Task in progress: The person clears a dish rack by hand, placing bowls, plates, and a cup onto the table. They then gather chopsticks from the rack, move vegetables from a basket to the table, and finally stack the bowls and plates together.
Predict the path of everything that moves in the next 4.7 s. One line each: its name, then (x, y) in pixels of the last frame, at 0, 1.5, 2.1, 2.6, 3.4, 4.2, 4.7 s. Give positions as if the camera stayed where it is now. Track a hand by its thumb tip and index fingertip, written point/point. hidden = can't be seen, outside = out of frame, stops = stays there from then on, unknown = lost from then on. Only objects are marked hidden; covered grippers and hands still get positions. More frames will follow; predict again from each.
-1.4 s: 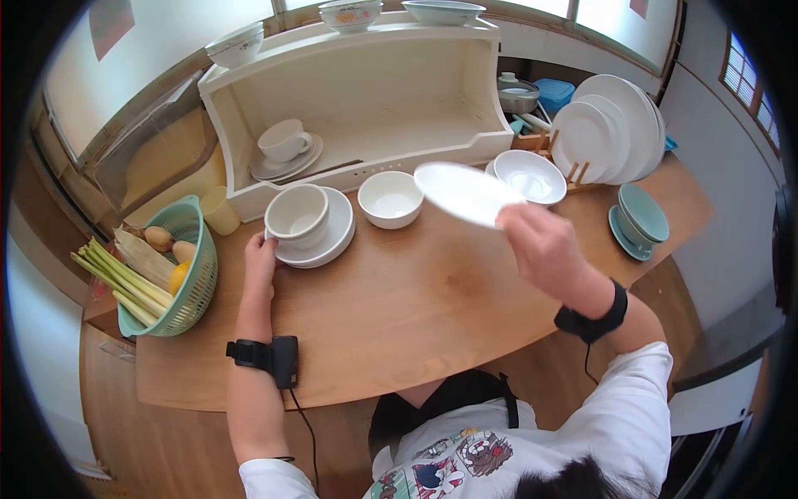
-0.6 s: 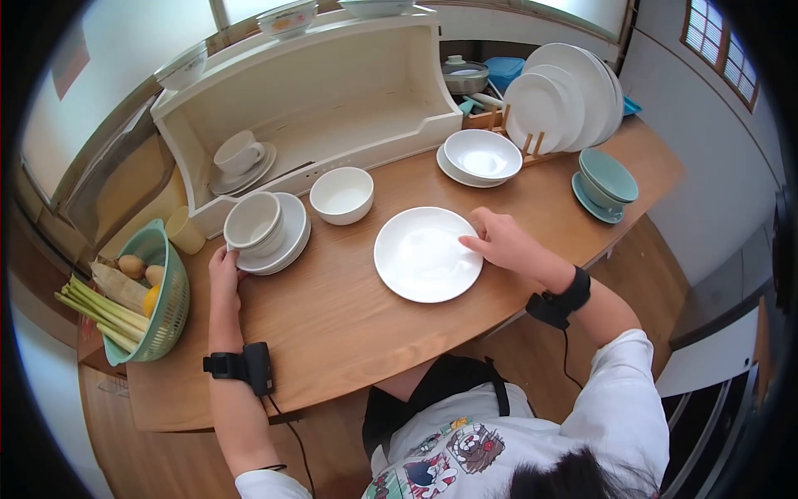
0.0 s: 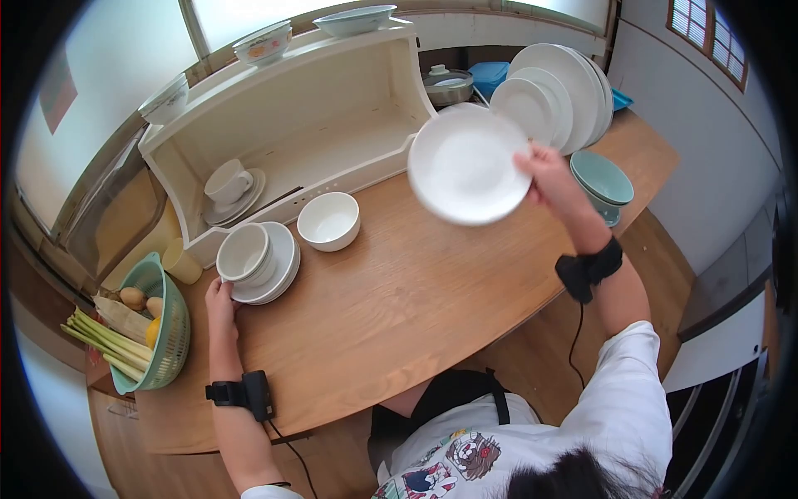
round white plate: (469, 165) (496, 125) (506, 125) stops
white cup with handle: (227, 181) (227, 181) (227, 181) (223, 189) (191, 280) (198, 284) (199, 282)
left hand: (228, 278)/(233, 273) (228, 277)/(233, 273) (228, 278)/(232, 273) (233, 277)/(235, 274) (244, 268)/(226, 255) (250, 279)/(233, 264) (246, 279)/(232, 267)
right hand: (516, 157)/(513, 166) (480, 100)/(490, 91) (253, 171)/(263, 157) (226, 189)/(235, 194) (186, 276)/(196, 290) (207, 310)/(214, 304) (241, 197)/(246, 197)

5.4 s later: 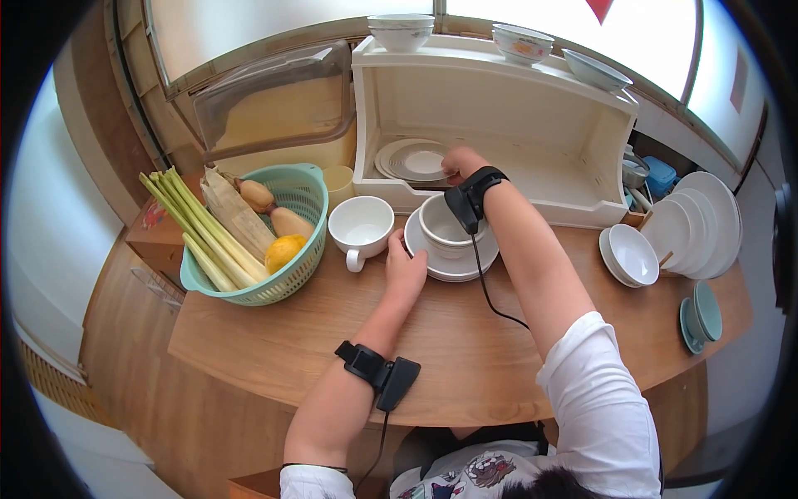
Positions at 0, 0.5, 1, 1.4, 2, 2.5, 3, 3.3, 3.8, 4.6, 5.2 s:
plate with grey striped rim: (423, 161) (482, 123) (603, 267) (582, 295) (577, 292) (572, 272) (559, 259) stops
small white bowl: (524, 240) (524, 240) (524, 240) (524, 240) (524, 240) (524, 240) (524, 240) (523, 230) (582, 256) (566, 249) (566, 249)
right hand: (445, 172)/(446, 171) (518, 138)/(515, 132) (645, 287)/(635, 269) (618, 315)/(610, 303) (599, 342)/(601, 323) (584, 316)/(590, 310) (551, 271)/(556, 242) (535, 258)/(543, 248) (591, 282)/(599, 274) (580, 299)/(603, 248) (467, 174)/(448, 158)

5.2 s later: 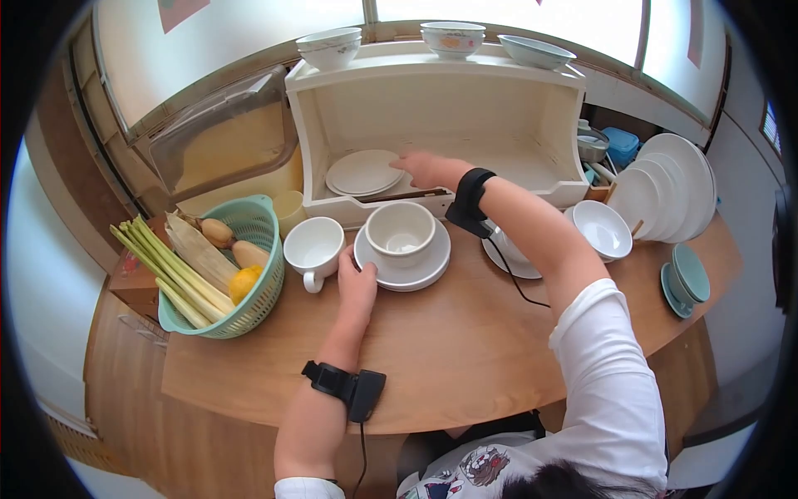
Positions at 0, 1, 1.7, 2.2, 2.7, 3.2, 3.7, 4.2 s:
small white plate: (367, 171) (366, 171) (369, 171) (373, 171) (437, 135) (572, 227) (625, 232) (605, 230)
right hand: (414, 179)/(393, 166) (400, 184)/(397, 183) (393, 177)/(406, 183) (401, 174)/(406, 180) (468, 130)/(463, 132) (612, 243)/(603, 239) (645, 246)/(637, 243) (628, 243)/(621, 246)

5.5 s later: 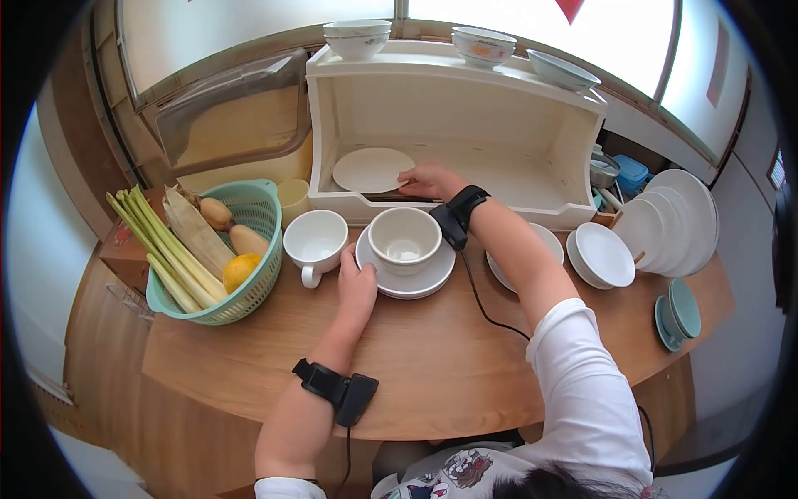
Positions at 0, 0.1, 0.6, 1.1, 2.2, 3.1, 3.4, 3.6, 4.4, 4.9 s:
oval white plate: (373, 170) (376, 170) (417, 168) (553, 252) (621, 335) stops
right hand: (397, 175)/(398, 175) (400, 174)/(401, 174) (448, 158)/(441, 147) (604, 270)/(590, 258) (644, 348)/(654, 332) (435, 228)/(420, 191) (424, 222)/(418, 192) (423, 223)/(417, 197) (420, 223)/(422, 208) (426, 223)/(419, 206)

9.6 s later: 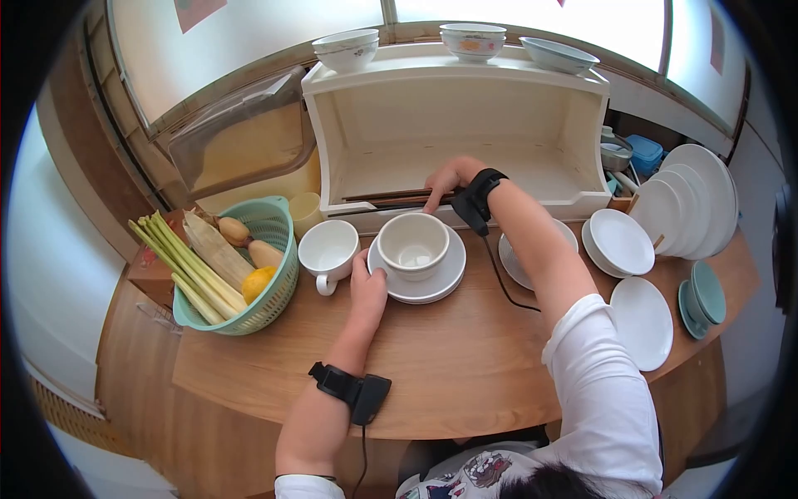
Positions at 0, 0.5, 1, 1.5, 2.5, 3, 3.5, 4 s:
bunch of dark chopsticks: (401, 200) (403, 197) (401, 198) (401, 199) (402, 195) (414, 166) (475, 146) (413, 278)
right hand: (428, 216)/(433, 209) (426, 215)/(430, 203) (426, 214)/(430, 202) (430, 214)/(430, 208) (432, 211)/(431, 202) (433, 191)/(434, 187) (483, 221)/(486, 209) (425, 352)/(423, 321)

